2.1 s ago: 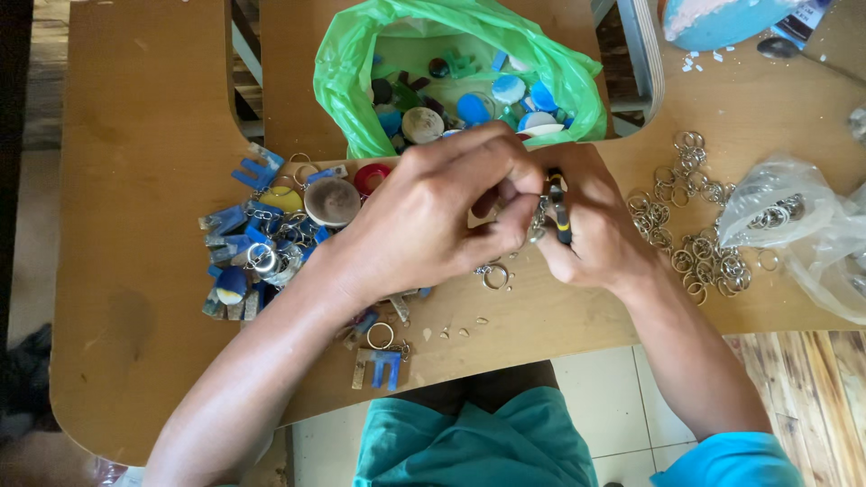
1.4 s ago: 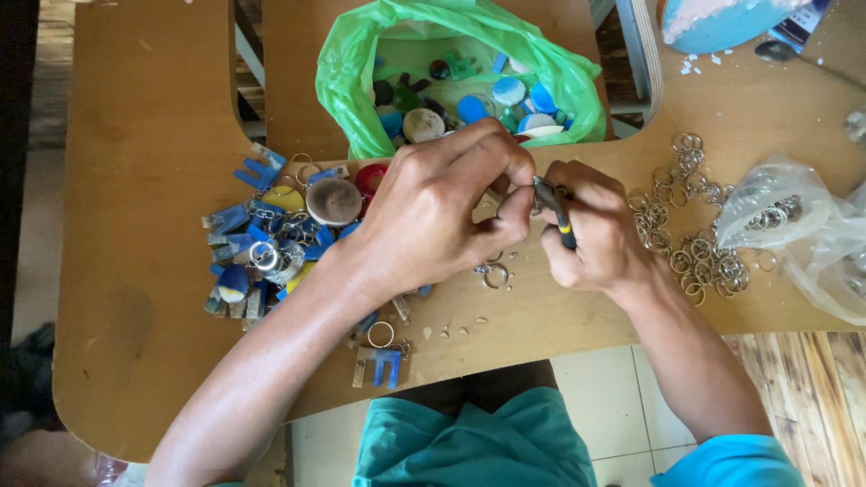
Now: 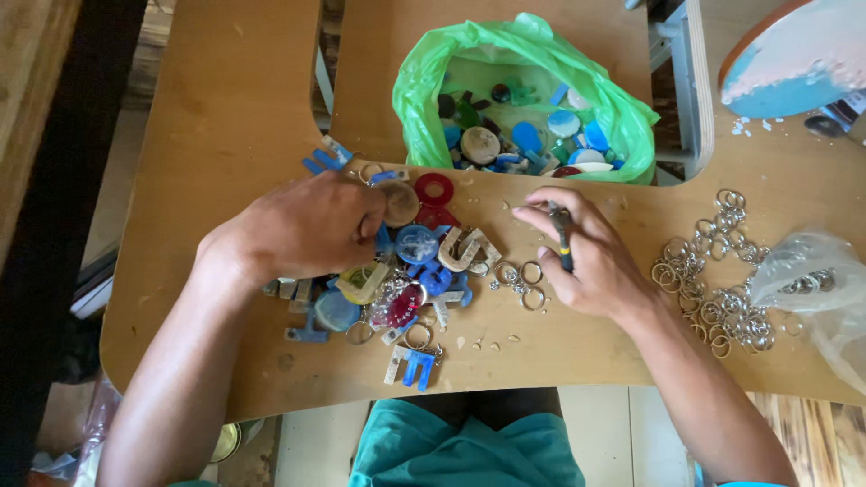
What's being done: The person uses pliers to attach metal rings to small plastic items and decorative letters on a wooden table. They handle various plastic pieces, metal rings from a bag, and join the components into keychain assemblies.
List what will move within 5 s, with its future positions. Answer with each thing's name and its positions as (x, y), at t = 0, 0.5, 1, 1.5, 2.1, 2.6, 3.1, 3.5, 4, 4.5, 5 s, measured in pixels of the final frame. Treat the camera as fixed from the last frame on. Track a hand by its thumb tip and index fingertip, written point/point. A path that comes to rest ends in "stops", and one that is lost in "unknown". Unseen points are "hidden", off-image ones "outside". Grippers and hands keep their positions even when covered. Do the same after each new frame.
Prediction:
needle-nose pliers with black and yellow handles: (562, 233) (532, 251) (529, 253) (540, 200) (480, 201) (470, 203) (472, 184) (589, 242) (622, 204) (633, 192) (660, 200)
green resin letter: (467, 114) (523, 102) (593, 89) (680, 71) hidden hidden (827, 193) (804, 190) (554, 196) (532, 177) (494, 213)
metal key ring with chain: hidden hidden hidden hidden hidden hidden (823, 226) (831, 243) (595, 236) (580, 218) (546, 231)
left hand: (366, 241)/(360, 242) (465, 115)/(465, 113) (500, 129)/(483, 100) (709, 76)/(682, 86) (710, 189)/(729, 192) (718, 198)/(720, 202) (810, 220)/(813, 221) (832, 228)/(829, 232) (593, 222)/(594, 230) (574, 201)/(573, 204) (506, 236)/(507, 242)
right hand: (541, 246)/(517, 208) (525, 258)/(507, 236) (525, 258)/(525, 259) (547, 235)/(527, 213) (552, 237)/(535, 260) (560, 239)/(539, 259) (554, 236)/(529, 257) (574, 214)/(570, 235) (606, 263)/(572, 265) (602, 252)/(570, 250) (578, 240)/(574, 227)

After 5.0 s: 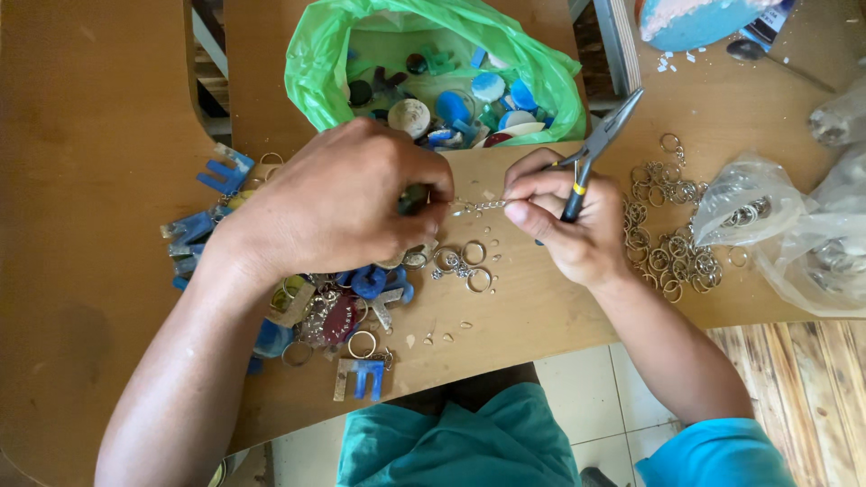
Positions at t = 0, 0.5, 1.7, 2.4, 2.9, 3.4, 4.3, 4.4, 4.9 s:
needle-nose pliers with black and yellow handles: (589, 154) (592, 159) (603, 165) (506, 202) (509, 212) (516, 206) (521, 214) (518, 215) (506, 220)
green resin letter: (413, 199) (458, 206) (464, 201) (428, 190) (424, 189) (430, 192) (471, 157) (453, 150) (466, 151)
metal key ring with chain: (476, 207) (502, 207) (512, 195) (475, 185) (475, 187) (475, 191) (481, 211) (474, 204) (458, 219)
left hand: (431, 221)/(432, 228) (495, 220)/(505, 212) (496, 200)/(504, 194) (445, 192)/(465, 178) (449, 191)/(463, 194) (452, 194)/(462, 199) (465, 183)/(489, 147) (467, 163)/(464, 133) (480, 156)/(460, 128)
right hand: (513, 210)/(508, 197) (511, 212)/(510, 203) (518, 204)/(521, 188) (496, 207)/(480, 189) (506, 223)/(491, 225) (522, 208)/(530, 216) (521, 209)/(510, 212) (516, 212)/(510, 215) (508, 220)/(501, 215)

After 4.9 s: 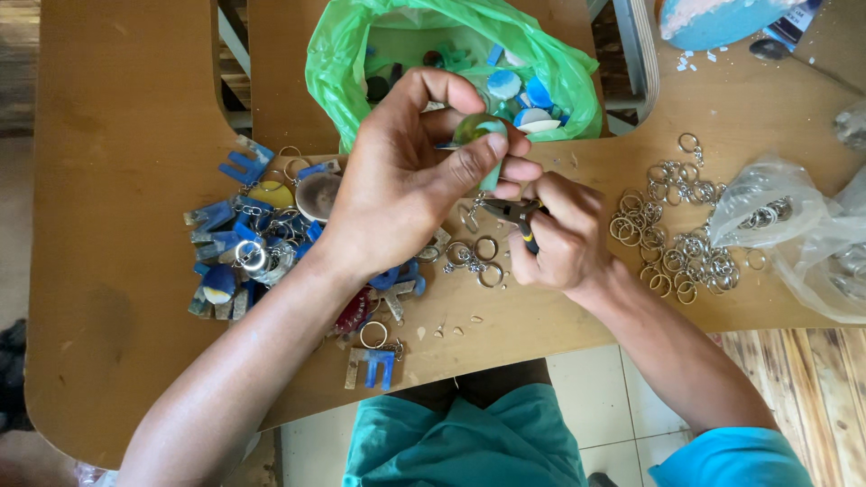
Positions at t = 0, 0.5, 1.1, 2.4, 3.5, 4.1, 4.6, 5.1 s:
needle-nose pliers with black and yellow handles: (520, 214) (521, 213) (538, 191) (539, 202) (541, 205) (535, 209) (536, 205) (578, 152)
green resin letter: (482, 141) (476, 139) (495, 176) hidden (488, 255) (494, 261) (487, 266) (343, 305)
metal key ring with chain: (471, 212) (473, 216) (501, 182) (518, 199) (513, 235) (512, 234) (510, 229) (352, 280)
left hand: (495, 146)/(476, 118) (497, 151)/(465, 120) (498, 161)/(505, 163) (511, 177)/(516, 182) (503, 225)/(504, 232) (493, 234)/(498, 234) (486, 232)/(492, 233) (339, 288)/(327, 299)
right hand: (521, 214)/(514, 209) (526, 215)/(542, 228) (537, 197)/(521, 202) (535, 204)/(546, 216) (540, 200)/(515, 156) (528, 198)/(523, 179) (523, 203)/(533, 195) (552, 172)/(531, 120)

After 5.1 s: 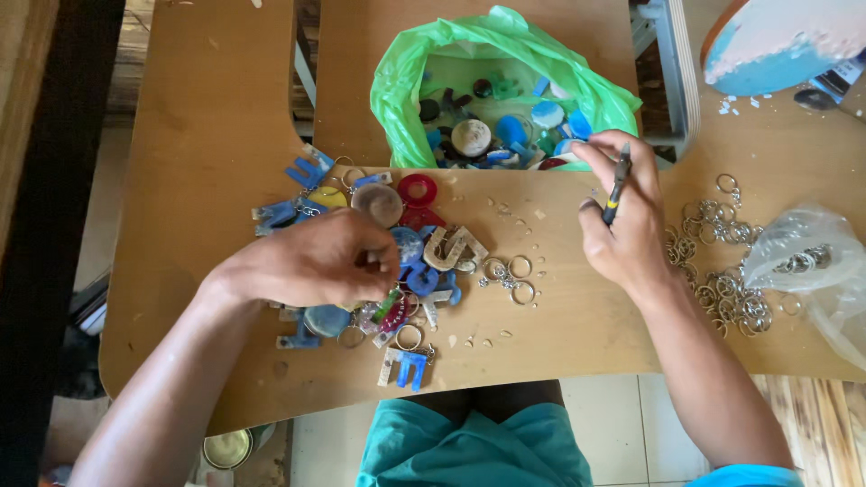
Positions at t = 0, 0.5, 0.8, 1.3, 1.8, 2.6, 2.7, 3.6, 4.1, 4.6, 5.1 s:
needle-nose pliers with black and yellow handles: (618, 183) (616, 173) (615, 168) (590, 168) (546, 167) (525, 167) (522, 167) (618, 165) (590, 177) (617, 177) (624, 200)
blue and purple resin letter: hidden hidden hidden hidden (619, 57) hidden hidden (579, 192) (542, 188) (505, 198) (536, 212)
metal key ring with chain: (728, 187) (728, 187) (728, 187) (728, 187) (728, 187) hidden hidden (600, 218) (552, 220) (533, 213) (549, 220)
left hand: (387, 287)/(375, 295) (422, 205)/(403, 208) (452, 113)/(465, 103) (443, 115)/(452, 97) (655, 95)/(613, 99) (728, 177)/(740, 183) (726, 183)/(749, 184) (579, 217)/(587, 231) (567, 218)/(557, 218) (509, 197)/(490, 216) (535, 219)/(540, 220)
right hand: (591, 199)/(576, 149) (582, 192)/(573, 144) (588, 188)/(574, 139) (572, 182)/(562, 139) (551, 186)/(550, 147) (544, 162)/(554, 170) (544, 176)/(549, 166) (602, 203)/(569, 217) (555, 242)/(544, 235) (554, 225)/(554, 211) (545, 221)/(551, 220)

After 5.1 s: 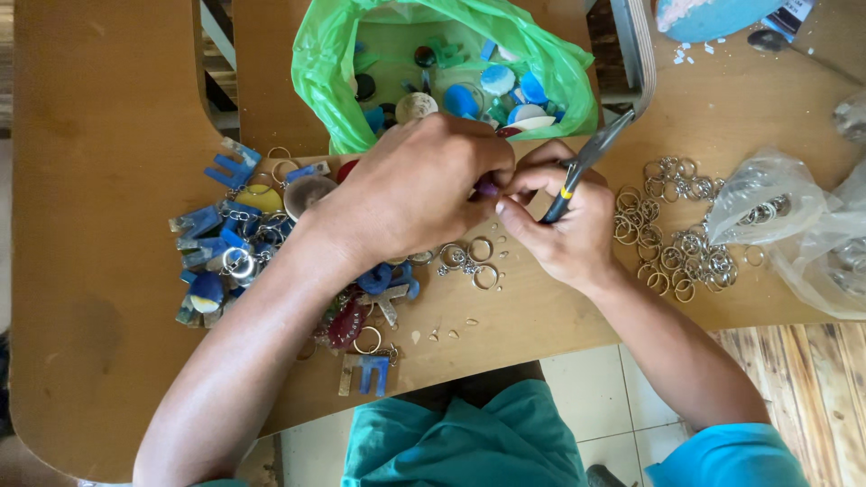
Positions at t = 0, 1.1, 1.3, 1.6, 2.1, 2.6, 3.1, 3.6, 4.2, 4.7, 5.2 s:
needle-nose pliers with black and yellow handles: (579, 165) (516, 185) (516, 184) (517, 189) (515, 197) (515, 199) (521, 198) (521, 205) (519, 211) (539, 176) (536, 181)
blue and purple resin letter: (486, 188) (452, 150) (455, 153) (448, 154) (439, 165) (438, 166) (448, 169) (485, 130) (478, 150) (490, 137) (494, 161)
metal key ring with chain: (499, 196) (491, 154) (492, 157) (490, 160) (481, 190) (472, 205) (485, 191) (473, 191) (471, 212) (515, 145) (512, 157)
left hand: (486, 195)/(491, 196) (460, 158)/(480, 158) (462, 161)/(479, 161) (468, 151)/(480, 161) (451, 175)/(460, 183) (449, 168)/(468, 179) (461, 181)/(467, 190) (487, 98)/(517, 103) (490, 114)/(521, 128) (476, 142)/(489, 130) (500, 151)/(510, 150)
right hand: (499, 196)/(505, 195) (515, 207)/(502, 213) (512, 206)/(503, 218) (516, 211)/(508, 227) (515, 205)/(520, 222) (509, 217)/(501, 232) (524, 204)/(522, 219) (518, 213)/(507, 226) (517, 217)/(506, 223) (533, 199)/(520, 213) (538, 196)/(524, 205)

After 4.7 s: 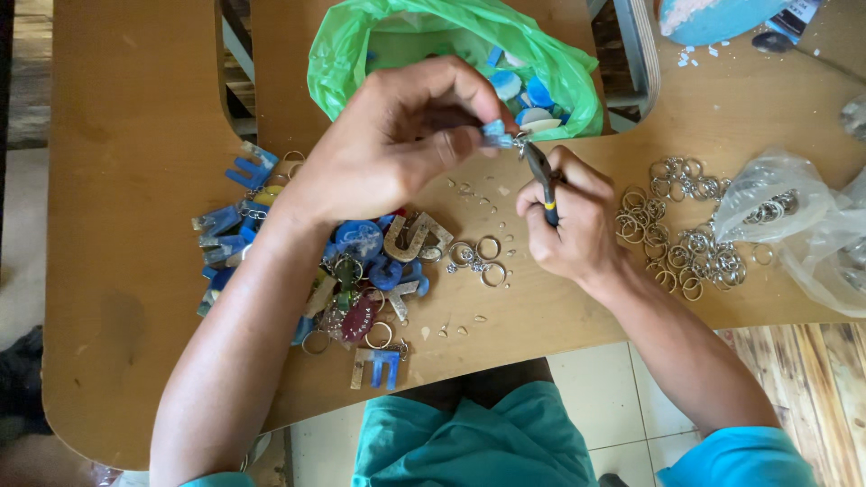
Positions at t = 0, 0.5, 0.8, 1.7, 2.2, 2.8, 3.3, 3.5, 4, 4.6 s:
needle-nose pliers with black and yellow handles: (544, 174) (541, 179) (548, 175) (552, 174) (550, 178) (571, 177) (546, 191) (540, 190) stops
blue and purple resin letter: (494, 134) (499, 159) (499, 153) (497, 159) (490, 167) (505, 184) (494, 228) (490, 229) stops
metal key ring with chain: (520, 143) (517, 155) (527, 167) (528, 166) (526, 175) (526, 179) (522, 198) (517, 201) (515, 196) (514, 194)
left hand: (481, 139)/(494, 127) (504, 148)/(514, 146) (516, 149)/(523, 144) (522, 159)/(528, 152) (525, 162)/(524, 160) (522, 168)/(526, 174) (508, 197)/(516, 197) (510, 201)/(513, 198) (507, 196)/(510, 198) (488, 200)/(495, 204)
right hand: (538, 198)/(525, 211) (542, 194)/(529, 203) (542, 190)/(538, 163) (541, 188)/(546, 171) (545, 195)/(559, 195) (556, 188)/(524, 126) (534, 182)/(527, 164) (540, 193)/(550, 178) (529, 198)/(525, 176) (527, 205)/(519, 174)

